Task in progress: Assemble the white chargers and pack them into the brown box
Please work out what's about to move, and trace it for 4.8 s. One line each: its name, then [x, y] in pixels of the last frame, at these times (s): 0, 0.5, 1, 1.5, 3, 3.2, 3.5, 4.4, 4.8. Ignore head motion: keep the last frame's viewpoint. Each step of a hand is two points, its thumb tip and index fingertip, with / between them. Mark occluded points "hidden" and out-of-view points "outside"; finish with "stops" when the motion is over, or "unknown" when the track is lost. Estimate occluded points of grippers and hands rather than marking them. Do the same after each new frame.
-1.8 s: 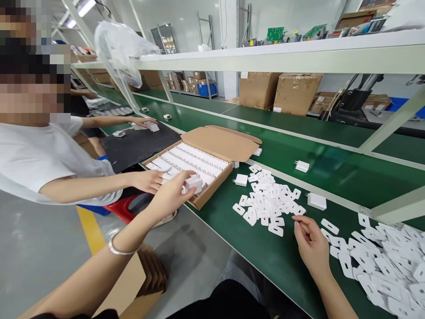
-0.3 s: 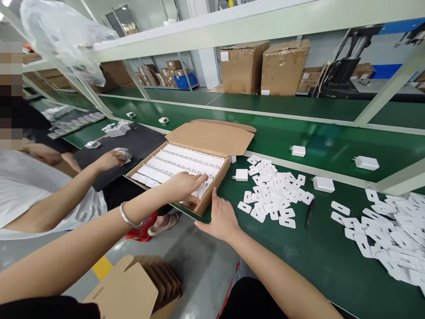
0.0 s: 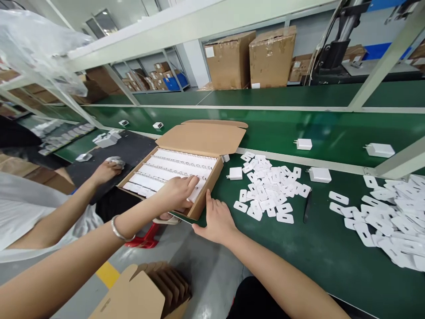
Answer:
bunch of white chargers: [197, 189] [194, 191] [188, 195] [188, 195] hidden hidden hidden hidden hidden
white charger: hidden [245, 139] [245, 139] [245, 139] [348, 146] [344, 154] [329, 174] stops
left hand: [188, 197]/[193, 187] [187, 197]/[194, 185] [200, 216]/[191, 196] [183, 208]/[188, 199] unknown
right hand: [193, 225]/[205, 190] [196, 220]/[205, 189] [191, 214]/[192, 198] [200, 208]/[197, 193] [334, 145]/[335, 141] [333, 162]/[334, 155] [330, 181]/[324, 167] [321, 225]/[319, 223] [323, 226]/[319, 224]

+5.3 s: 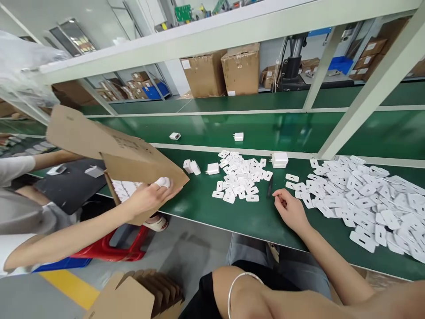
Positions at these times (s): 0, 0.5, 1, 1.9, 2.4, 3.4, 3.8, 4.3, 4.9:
white charger: [239, 136] [239, 136] [268, 141] [275, 175] [279, 178] [282, 176] [281, 180] [281, 181] [286, 200]
white slotted cover plate: hidden hidden hidden [295, 173] [288, 176] [283, 182] [281, 184] [281, 185] hidden
right hand: [276, 198]/[274, 198] [275, 197]/[272, 198] [286, 194]/[279, 193] [299, 171]/[295, 176] [294, 171]/[292, 172] [285, 178]/[284, 170] [283, 178]/[279, 177] [279, 182]/[281, 178] [304, 174]/[299, 171]

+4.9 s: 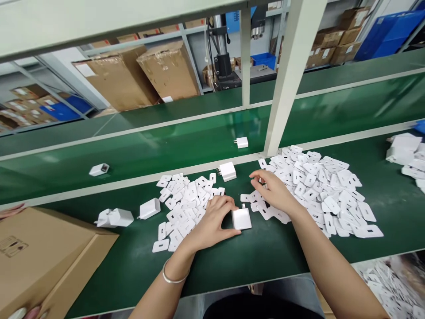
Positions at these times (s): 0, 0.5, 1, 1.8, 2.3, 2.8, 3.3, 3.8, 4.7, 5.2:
white charger: [227, 169] [227, 169] [233, 174] [229, 197] [228, 202] [230, 206] [230, 205] [232, 199] stops
white slotted cover plate: hidden [243, 192] [253, 180] [230, 199] [229, 204] [230, 207] [230, 207] [232, 202] stops
left hand: [242, 228]/[237, 213] [235, 189]/[234, 181] [239, 180]/[234, 164] [227, 202]/[230, 187] [227, 207]/[233, 191] [229, 211]/[237, 194] [232, 210]/[237, 193] [231, 203]/[235, 188] [229, 204]/[235, 192] [225, 201]/[236, 189]
right hand: [252, 181]/[248, 179] [241, 193]/[243, 193] [254, 177]/[249, 180] [234, 192]/[240, 199] [231, 199]/[232, 191] [231, 197]/[225, 197] [232, 196]/[225, 196] [235, 192]/[227, 192] [231, 198]/[229, 195] [232, 196]/[229, 192]

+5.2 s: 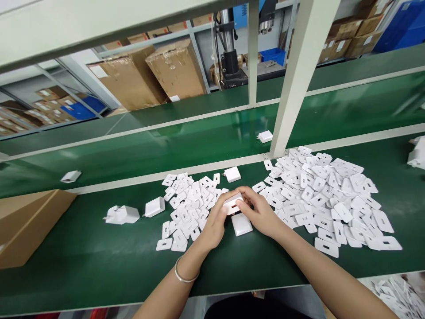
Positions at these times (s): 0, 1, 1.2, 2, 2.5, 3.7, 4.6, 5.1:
white charger: [232, 204] [218, 193] [217, 192] [216, 190] [212, 188] [216, 190] [215, 199] [223, 207]
white charger shell: [265, 136] [314, 133] [297, 159] [232, 163] [229, 168] stops
white slotted cover plate: [233, 207] [217, 195] [215, 194] [216, 191] [213, 188] [216, 191] [216, 202] [225, 213]
gray circuit board module: hidden hidden hidden hidden hidden [250, 174] [240, 185] [240, 185]
left hand: [227, 205]/[238, 192] [206, 192]/[223, 185] [204, 191]/[223, 185] [204, 190]/[220, 182] [201, 188]/[218, 181] [205, 189]/[222, 184] [205, 200]/[219, 188] [223, 216]/[230, 192]
right hand: [234, 199]/[231, 195] [313, 137]/[314, 133] [305, 164]/[298, 153] [236, 170]/[234, 162] [235, 173]/[226, 163] [257, 184]/[251, 177] [223, 195]/[222, 184] [228, 208]/[224, 194]

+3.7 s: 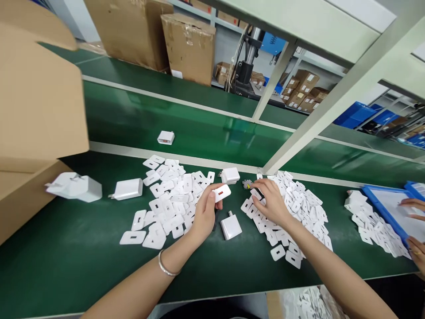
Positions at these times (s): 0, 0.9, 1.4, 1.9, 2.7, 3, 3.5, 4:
white charger: [221, 192] [224, 202] [234, 211] [235, 214] [238, 219] [235, 217] [239, 227] [235, 214]
white slotted cover plate: [221, 193] [224, 205] [234, 217] [236, 224] [239, 227] [236, 229] [236, 226] [236, 223]
gray circuit board module: [248, 184] [238, 192] stops
left hand: [214, 189]/[225, 187] [218, 201]/[228, 191] [235, 220]/[242, 199] [236, 228]/[244, 203] [233, 228]/[247, 206] [231, 231]/[246, 209] [242, 242]/[252, 218] [235, 223]/[246, 207]
right hand: [253, 196]/[249, 187] [236, 200]/[230, 188] [240, 214]/[232, 198] [235, 226]/[232, 201] [247, 223]/[235, 205] [239, 229]/[232, 205] [249, 241]/[237, 209] [241, 218]/[232, 203]

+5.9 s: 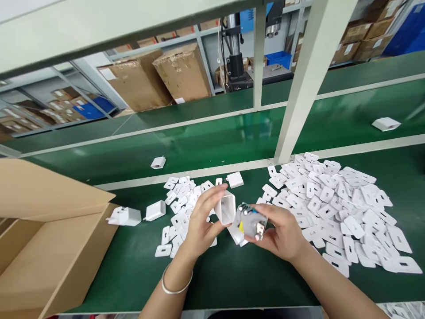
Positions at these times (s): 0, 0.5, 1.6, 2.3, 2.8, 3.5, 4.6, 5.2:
white charger shell: [226, 208] [228, 216] [229, 216] [229, 217] [224, 214] [231, 213] [235, 207] [237, 208]
gray circuit board module: [251, 222] [243, 230] [243, 230] [243, 228] [244, 213] [237, 214] stops
left hand: [231, 220]/[224, 191] [231, 231]/[229, 203] [233, 230]/[229, 203] [234, 230]/[231, 202] [236, 229]/[230, 192] [240, 232]/[234, 193] [236, 217]/[237, 189] [238, 217]/[241, 191]
right hand: [243, 235]/[246, 205] [242, 238]/[239, 209] [244, 236]/[240, 209] [242, 236]/[239, 207] [239, 226]/[239, 196] [253, 233]/[239, 184] [235, 211]/[234, 193] [238, 207]/[237, 196]

